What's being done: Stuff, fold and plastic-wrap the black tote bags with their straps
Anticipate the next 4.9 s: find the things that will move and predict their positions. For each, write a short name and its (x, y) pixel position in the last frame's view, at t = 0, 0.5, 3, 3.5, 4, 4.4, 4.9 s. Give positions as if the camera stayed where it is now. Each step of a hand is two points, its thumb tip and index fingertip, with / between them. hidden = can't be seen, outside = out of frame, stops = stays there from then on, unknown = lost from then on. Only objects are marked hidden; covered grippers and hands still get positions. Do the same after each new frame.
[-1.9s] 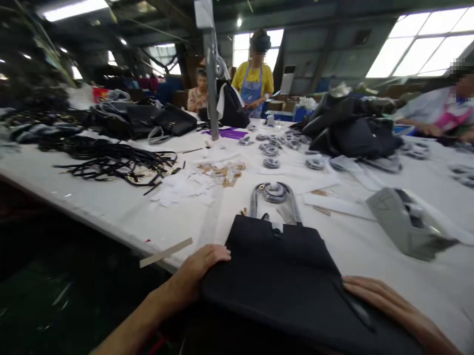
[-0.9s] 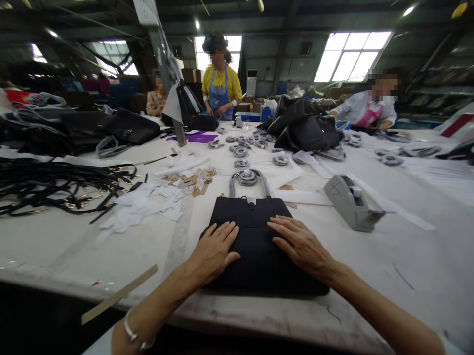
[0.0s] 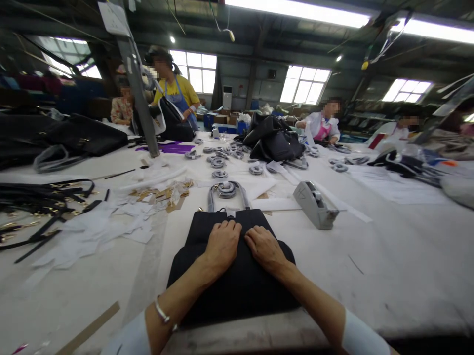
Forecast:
black tote bag: (231, 266) (231, 264) (230, 252) (228, 252) (233, 261) (231, 255) (231, 259)
white foam strip: (280, 200) (269, 204) hidden hidden (267, 213) (264, 208) hidden
left hand: (237, 235)/(241, 233) (277, 237)/(278, 230) (273, 209)/(258, 205) (269, 206)/(264, 209) (262, 204)/(261, 205) stops
right hand: (248, 237)/(248, 242) (278, 210)/(273, 206) unknown

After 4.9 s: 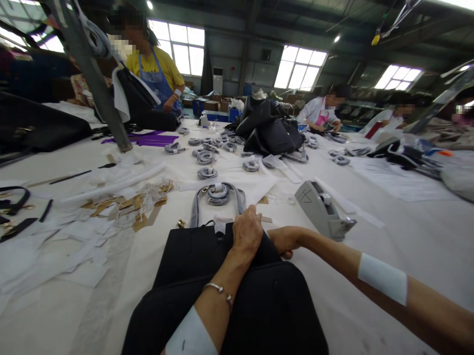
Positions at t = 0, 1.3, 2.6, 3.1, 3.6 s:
right hand: (273, 260)/(274, 254) (305, 310)/(301, 311) unknown

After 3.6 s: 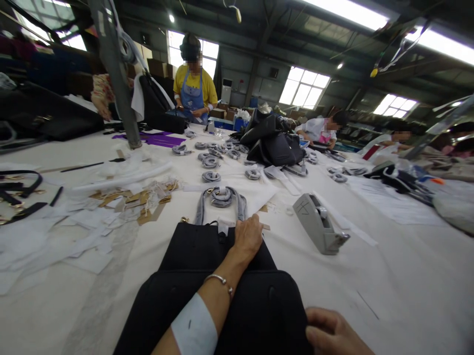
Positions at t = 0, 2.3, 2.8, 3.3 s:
black tote bag: (218, 294) (231, 271) (184, 263) (200, 283)
white foam strip: (259, 197) (187, 196) (152, 246) (159, 247)
left hand: (260, 224)/(258, 222) (165, 191)/(167, 189) (149, 244)/(146, 231) (165, 256)/(168, 243)
right hand: (305, 328)/(299, 336) (178, 227)/(178, 224) (176, 238)/(176, 236) (173, 234)/(178, 234)

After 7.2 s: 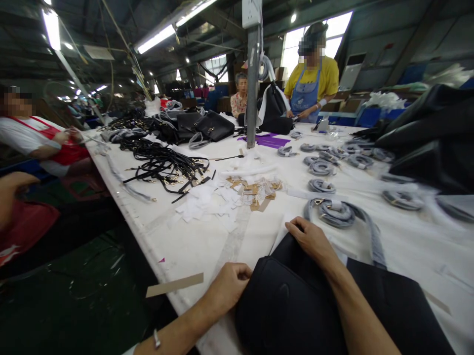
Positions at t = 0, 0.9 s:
left hand: (259, 284)/(256, 288) (245, 278)/(252, 280)

